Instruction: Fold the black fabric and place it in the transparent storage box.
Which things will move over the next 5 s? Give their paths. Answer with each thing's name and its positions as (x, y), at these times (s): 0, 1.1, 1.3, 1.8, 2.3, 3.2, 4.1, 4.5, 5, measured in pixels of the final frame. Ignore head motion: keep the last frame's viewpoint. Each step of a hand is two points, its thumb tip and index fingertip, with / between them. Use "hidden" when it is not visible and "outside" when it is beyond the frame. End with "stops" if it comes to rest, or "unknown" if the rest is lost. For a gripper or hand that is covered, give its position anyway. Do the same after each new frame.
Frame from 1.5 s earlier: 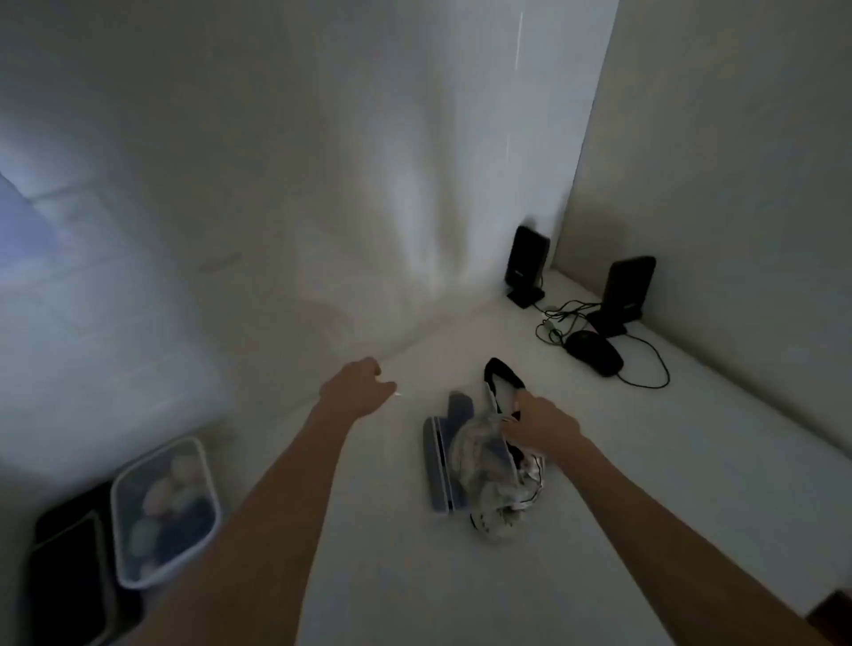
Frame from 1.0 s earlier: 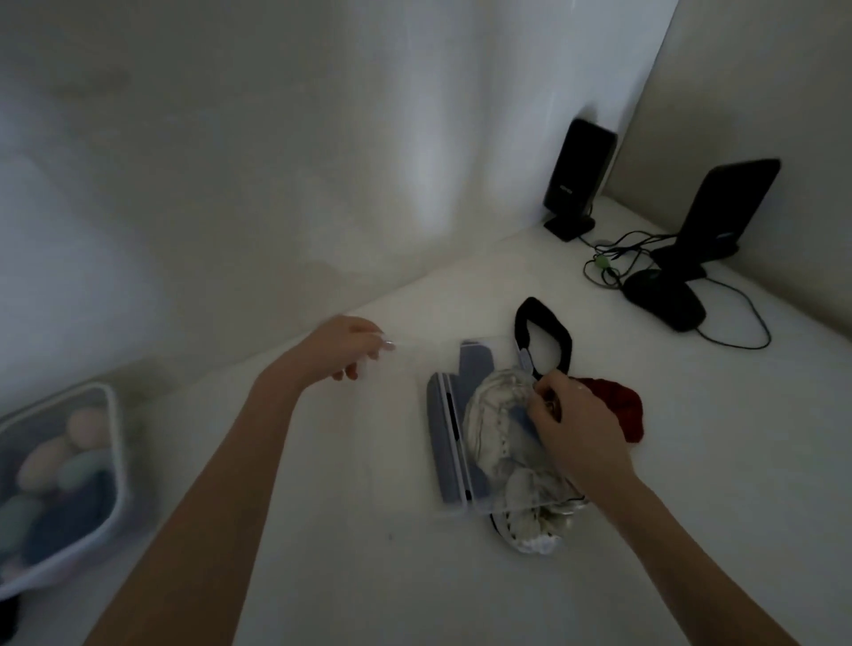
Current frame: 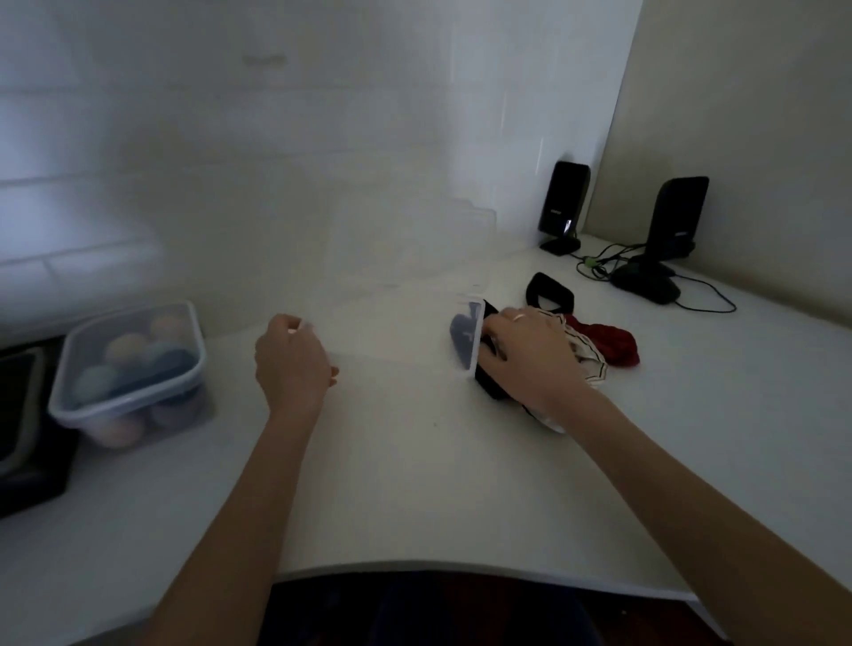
transparent storage box: (395, 353) (442, 381) stops
black fabric band: (489, 362) (425, 287) (422, 303) (426, 308) (439, 284) (422, 300) (428, 315) (423, 320) (412, 330)
left hand: (300, 331)/(312, 326) (365, 372)/(358, 323) (383, 380)/(394, 337) (421, 326)/(413, 319) (398, 301)/(391, 316) (413, 317)/(413, 279) (409, 304)/(429, 290) (419, 308)/(428, 304) (409, 290)/(402, 312)
right hand: (477, 340)/(484, 341) (432, 298)/(428, 284) (426, 315)/(417, 291) (416, 304)/(417, 280) (433, 301)/(429, 284) (433, 288)/(437, 309) (426, 297)/(443, 297) (434, 288)/(427, 284) (425, 297)/(428, 302)

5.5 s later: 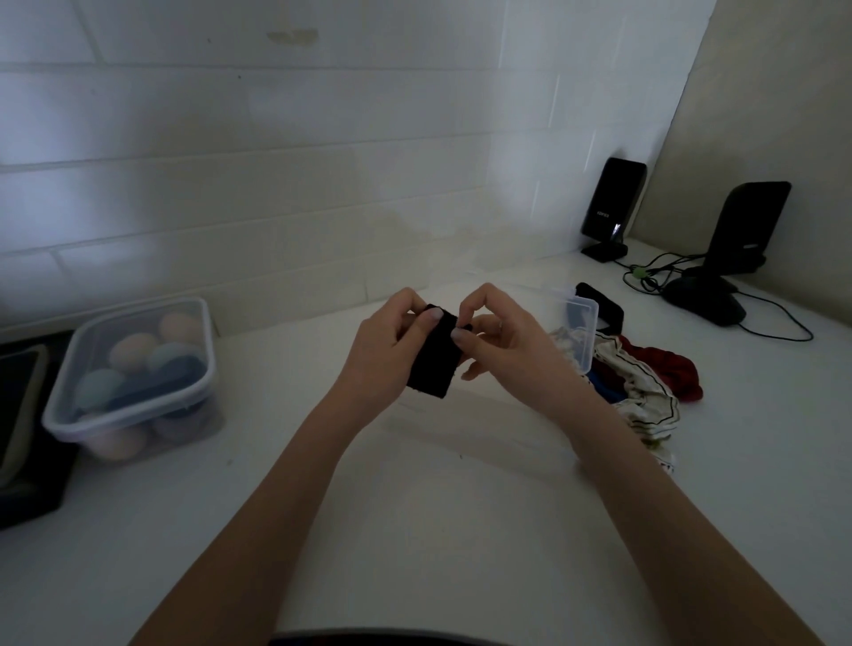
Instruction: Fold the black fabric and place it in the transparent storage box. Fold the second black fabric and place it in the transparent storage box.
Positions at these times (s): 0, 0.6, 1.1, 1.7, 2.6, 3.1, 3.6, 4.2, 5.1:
transparent storage box: (482, 426) (482, 426) (477, 432) (469, 431) (475, 428) (480, 412) stops
black fabric band: (437, 352) (429, 394) (418, 408) (406, 405) stops
black fabric band: (600, 309) (600, 309) (600, 309) (600, 309) (600, 309) (600, 309) (584, 305) (505, 286) (454, 293)
left hand: (435, 307)/(426, 330) (410, 325)/(397, 306) (390, 348)/(409, 326) (391, 347)/(408, 331) (392, 355)/(414, 345) (392, 358)/(416, 350) (390, 359)/(415, 358) (450, 325)/(434, 270) (464, 331)/(468, 280)
right hand: (452, 330)/(463, 326) (439, 372)/(437, 367) (427, 398)/(429, 393) (407, 406)/(408, 385) (401, 402)/(410, 389) (591, 265)/(579, 257) (588, 301)/(586, 292) (510, 247)/(505, 244) (446, 279)/(480, 254)

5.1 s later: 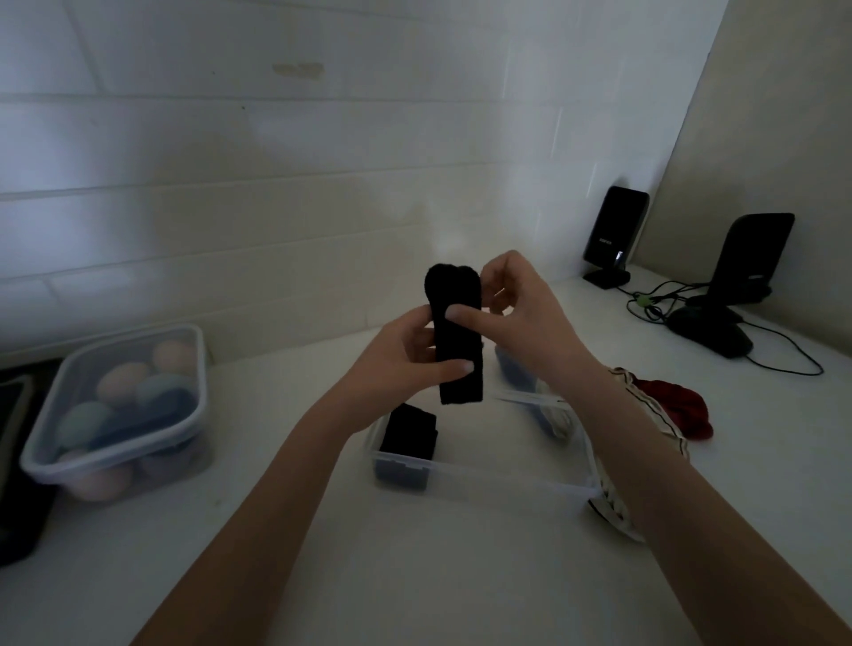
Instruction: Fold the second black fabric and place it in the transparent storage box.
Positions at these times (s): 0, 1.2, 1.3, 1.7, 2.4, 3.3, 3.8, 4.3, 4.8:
black fabric band: (457, 333) (466, 331) (466, 329) (463, 302) (432, 324) (424, 337) (442, 333) (449, 359) (461, 380)
left hand: (466, 367)/(470, 313) (481, 376)/(484, 349) (475, 372)/(482, 356) (458, 347)/(436, 325) (411, 294)/(436, 304) (412, 310)/(424, 310) (419, 304)/(440, 313) (459, 356)/(462, 335) (467, 360)/(475, 359)
right hand: (447, 312)/(483, 288) (447, 299)/(452, 285) (449, 294)/(455, 281) (450, 305)/(448, 288) (418, 355)/(410, 322) (414, 322)/(435, 308) (432, 315)/(453, 300) (436, 299)/(461, 323) (442, 312)/(446, 315)

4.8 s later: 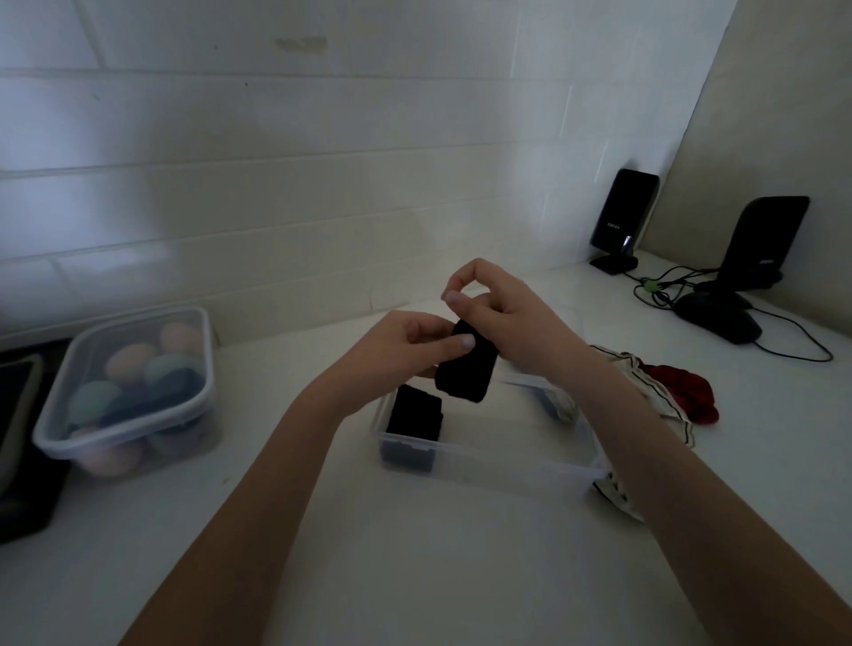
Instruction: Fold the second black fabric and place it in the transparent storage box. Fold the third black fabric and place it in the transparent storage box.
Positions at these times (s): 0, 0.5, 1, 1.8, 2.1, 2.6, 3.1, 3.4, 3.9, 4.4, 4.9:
black fabric band: (467, 361) (466, 372) (446, 441) (436, 456) (438, 457) (433, 468) stops
black fabric band: (546, 400) (546, 400) (546, 400) (546, 400) (546, 400) (546, 400) (566, 316) (538, 311) (463, 340) (465, 311) (444, 324)
left hand: (473, 342)/(481, 341) (459, 335)/(456, 350) (429, 400)/(436, 396) (436, 396)/(403, 426) (434, 399)/(407, 433) (411, 400)/(401, 411) (413, 405)/(400, 423) (455, 390)/(447, 374) (458, 346)/(456, 340) (430, 291)/(439, 320) (445, 334)/(463, 317)
right hand: (448, 294)/(452, 297) (479, 349)/(490, 328) (458, 421)/(454, 406) (441, 468)/(432, 426) (442, 470)/(434, 434) (530, 369)/(540, 322) (567, 298)/(562, 292) (539, 286)/(521, 275) (469, 328)/(463, 325) (470, 329)/(456, 303) (456, 347)/(466, 350)

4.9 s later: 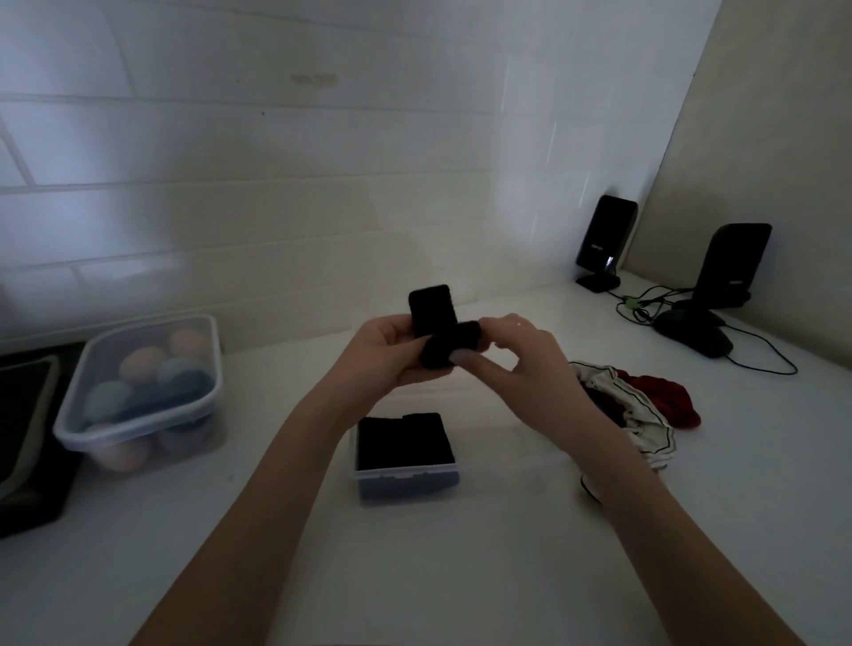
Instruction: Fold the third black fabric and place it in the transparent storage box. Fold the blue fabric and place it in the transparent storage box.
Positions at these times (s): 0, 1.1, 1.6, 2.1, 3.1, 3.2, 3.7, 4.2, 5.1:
black fabric band: (441, 328) (469, 355) (470, 382) (476, 396) (467, 453) (467, 453) (465, 457) (474, 460) (474, 460)
white patterned scrunchie: (627, 425) (627, 425) (627, 425) (627, 425) (627, 425) (627, 425) (627, 425) (623, 464) (627, 459)
left hand: (440, 340)/(457, 325) (474, 369)/(487, 357) (466, 357)/(471, 357) (454, 349)/(446, 358) (434, 439)/(453, 429) (433, 437)/(454, 429) (448, 446)/(451, 435) (453, 446)/(453, 421) (465, 409)/(449, 425)
right hand: (451, 351)/(460, 355) (473, 340)/(483, 310) (472, 342)/(472, 336) (475, 361)/(495, 351) (474, 455)/(450, 435) (472, 462)/(449, 427) (463, 476)/(439, 430) (574, 378)/(563, 376) (570, 350)/(575, 369)

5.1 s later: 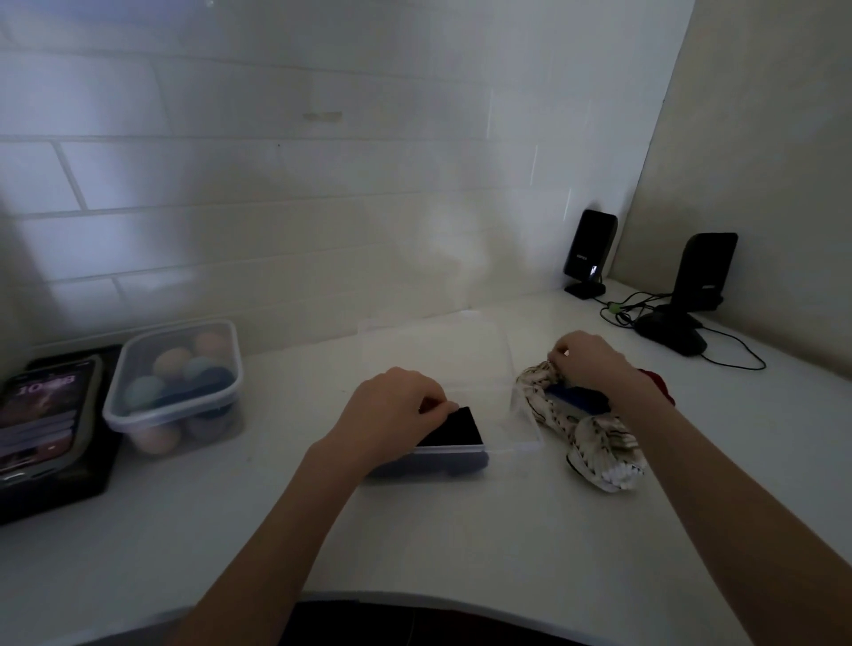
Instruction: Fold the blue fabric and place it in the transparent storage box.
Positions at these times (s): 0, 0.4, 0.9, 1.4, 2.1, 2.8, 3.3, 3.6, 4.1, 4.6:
blue fabric band: (576, 398) (552, 382) (538, 324) (483, 329) (482, 346) (474, 364) (473, 366) (474, 369) (481, 389) (500, 395)
white patterned scrunchie: (586, 428) (588, 451) stops
left hand: (454, 396)/(441, 412) (456, 398)/(439, 415) (474, 374)/(468, 349) (476, 321)/(494, 329) (497, 354)/(491, 346) (463, 339)/(484, 346) (453, 330)/(473, 341) (482, 359)/(486, 344) (495, 384)/(480, 348) (478, 358)/(478, 360)
right hand: (552, 348)/(557, 366) (537, 392)/(548, 383) (506, 299)/(544, 294) (492, 272)/(492, 278) (459, 336)/(457, 312) (481, 340)/(460, 320) (478, 369)/(455, 357) (489, 362)/(455, 339) (475, 355)/(463, 335) (494, 370)/(490, 357)

